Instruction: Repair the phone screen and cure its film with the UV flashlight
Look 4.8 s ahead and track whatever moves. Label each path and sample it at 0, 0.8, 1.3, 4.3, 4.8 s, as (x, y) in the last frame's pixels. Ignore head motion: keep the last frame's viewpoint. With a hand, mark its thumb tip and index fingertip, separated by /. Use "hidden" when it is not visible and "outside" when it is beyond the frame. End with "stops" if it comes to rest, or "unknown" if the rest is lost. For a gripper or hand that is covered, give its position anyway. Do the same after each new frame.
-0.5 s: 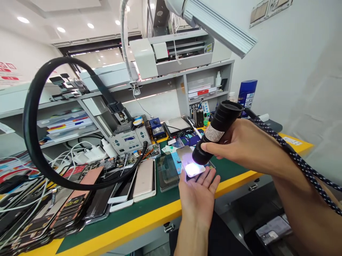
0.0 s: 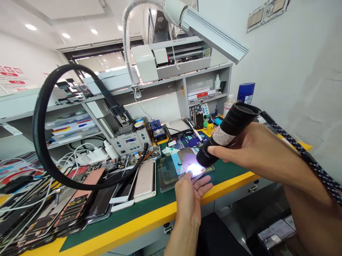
black UV flashlight: (224, 134) (208, 124) (182, 128) hidden hidden
silver-backed phone display panel: (190, 162) (163, 132) (154, 130) (155, 133) (152, 131)
left hand: (192, 171)/(196, 170) (165, 138)/(164, 138) (152, 134)/(155, 134) (149, 137)/(154, 135) (146, 136)/(150, 134)
right hand: (212, 146)/(215, 148) (188, 130)/(190, 120) (171, 133)/(172, 126) unknown

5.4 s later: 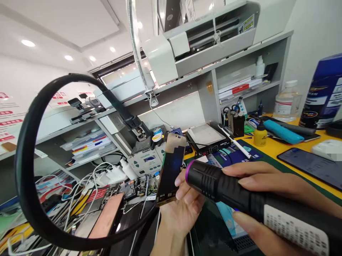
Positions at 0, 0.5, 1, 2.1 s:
black UV flashlight: (262, 203) (264, 188) (278, 169) (277, 169)
silver-backed phone display panel: (172, 169) (170, 172) (183, 158) (179, 165)
left hand: (178, 176)/(177, 184) (182, 181)/(174, 195) (173, 160)/(179, 157) (168, 161)/(183, 153)
right hand: (237, 199)/(244, 189) (239, 192)/(249, 170) (245, 168)/(251, 146) (232, 162)/(235, 147)

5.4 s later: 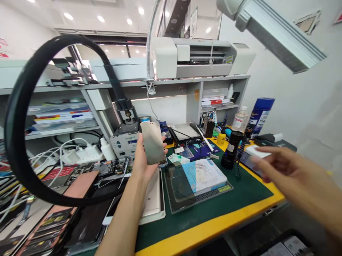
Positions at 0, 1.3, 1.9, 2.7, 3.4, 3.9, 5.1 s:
tinted phone front glass: (180, 183) (155, 147) (154, 148) (164, 146) (161, 149) (158, 150) (163, 145)
silver-backed phone display panel: (153, 142) (150, 149) (150, 149) (162, 147) (156, 150) (156, 150) (158, 147)
right hand: (249, 158)/(246, 152) (165, 170)/(159, 166) (164, 171)/(158, 168) (158, 165)/(166, 156) (160, 167)/(168, 149) (161, 166)/(169, 145) (161, 164)/(172, 146)

